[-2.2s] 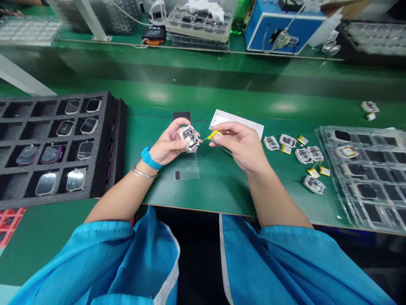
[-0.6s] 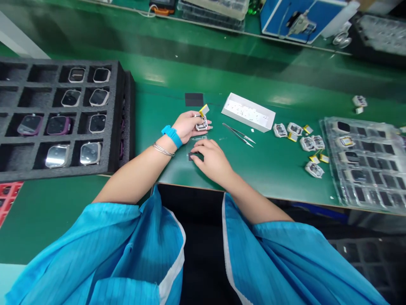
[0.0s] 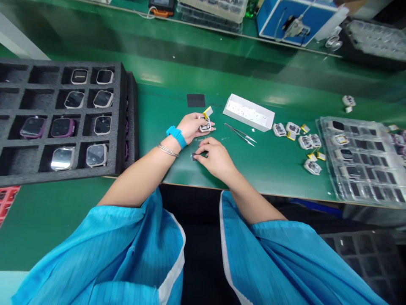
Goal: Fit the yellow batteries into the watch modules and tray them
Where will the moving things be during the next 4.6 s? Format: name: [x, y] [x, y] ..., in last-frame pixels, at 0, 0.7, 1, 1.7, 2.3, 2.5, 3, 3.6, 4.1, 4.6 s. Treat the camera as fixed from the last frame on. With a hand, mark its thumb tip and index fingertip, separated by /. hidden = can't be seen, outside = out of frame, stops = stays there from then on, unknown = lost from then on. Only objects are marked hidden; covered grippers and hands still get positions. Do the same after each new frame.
white watch module with yellow battery: [205, 125] [205, 127] [207, 128] [207, 130] [209, 131] [209, 130] [209, 130] [210, 118] [213, 117] [34, 87]
small black adhesive pad: [193, 157] [210, 157] [211, 128] [207, 131] [208, 131] [207, 132] hidden hidden hidden hidden
left hand: [208, 123]/[208, 119] [210, 124]/[207, 119] [211, 123]/[208, 119] [211, 125]/[209, 122] [213, 126]/[212, 122] [213, 126]/[213, 123] [216, 127]/[213, 121] [222, 119]/[213, 111] [227, 118]/[218, 109] [43, 78]/[25, 65]
right hand: [195, 156]/[193, 156] [211, 147]/[209, 151] [212, 127]/[216, 127] [212, 128]/[217, 126] [213, 127]/[217, 116] [216, 121]/[214, 121] [214, 121]/[208, 121] [211, 124]/[214, 110] [214, 127]/[214, 113] [215, 122]/[212, 118]

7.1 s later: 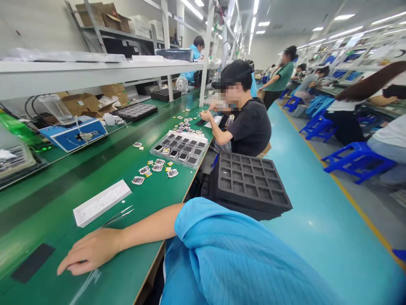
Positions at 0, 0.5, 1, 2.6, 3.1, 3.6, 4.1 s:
white watch module with yellow battery: [138, 145] [138, 145] [138, 145] hidden hidden [95, 193] [97, 209]
clear plastic backing film: [86, 286] [86, 286] [86, 286] [86, 286] [86, 286] [86, 286] [84, 296]
right hand: [62, 273]/[58, 276] [68, 267]/[63, 270] [76, 260]/[74, 265] unknown

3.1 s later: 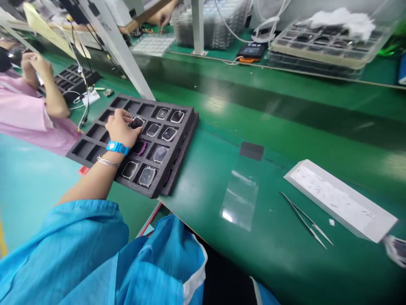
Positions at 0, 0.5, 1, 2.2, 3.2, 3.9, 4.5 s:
white watch module with yellow battery: hidden outside [343, 186] [326, 183] [263, 185] [263, 186] [269, 186]
left hand: [140, 128]/[130, 114] [149, 126]/[131, 110] [266, 215]/[244, 179] [266, 185]/[271, 163] [284, 219]/[288, 187] [289, 218]/[283, 185] [291, 217]/[287, 187]

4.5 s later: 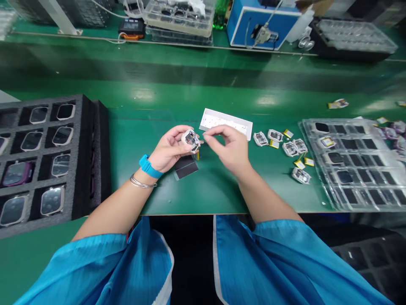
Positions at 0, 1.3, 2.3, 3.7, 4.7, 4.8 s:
white watch module with yellow battery: [191, 141] [192, 144] [177, 142] [181, 145] [187, 151] [187, 152]
left hand: [195, 147]/[191, 130] [194, 148]/[194, 135] [181, 138]/[178, 134] [186, 141]/[183, 136] [192, 147]/[190, 143] [192, 147]/[189, 142]
right hand: [209, 135]/[207, 135] [204, 139]/[203, 128] [190, 150]/[187, 147] [193, 146]/[196, 148] [191, 152]/[195, 147] [191, 152]/[192, 150]

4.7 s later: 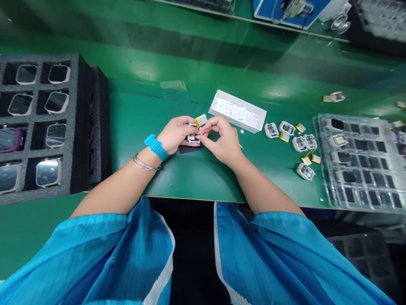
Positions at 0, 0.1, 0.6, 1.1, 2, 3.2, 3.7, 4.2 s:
white watch module with yellow battery: [193, 136] [193, 135] [205, 134] [202, 130] [204, 126] hidden hidden outside
white watch module with yellow battery: [337, 97] [337, 97] [337, 97] [337, 97] [337, 97] [337, 97] [321, 90] [284, 51]
left hand: [200, 132]/[198, 127] [200, 131]/[197, 126] [202, 135]/[202, 127] [198, 131]/[202, 122] [210, 131]/[208, 122] unknown
right hand: [198, 136]/[204, 132] [198, 136]/[200, 134] [205, 121]/[206, 126] [200, 129]/[196, 135] [197, 136]/[198, 115] [226, 117]/[215, 114] [312, 71]/[324, 80] [270, 68]/[286, 38]

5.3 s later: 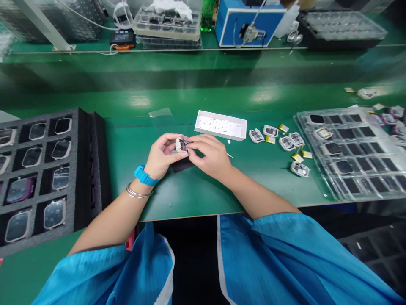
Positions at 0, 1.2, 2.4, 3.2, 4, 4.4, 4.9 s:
white watch module with yellow battery: [181, 146] [184, 151] [187, 159] [172, 147] [186, 158] [169, 150] [166, 152]
left hand: [190, 156]/[181, 138] [187, 157]/[185, 139] [188, 159]/[189, 152] [173, 147]/[176, 134] [192, 158]/[193, 149] [177, 142]/[177, 141] [175, 143]/[176, 142]
right hand: [189, 148]/[184, 151] [191, 144]/[189, 146] [188, 151]/[185, 156] [190, 158]/[191, 150] [189, 147]/[185, 139] [188, 146]/[184, 142] [186, 154]/[183, 155]

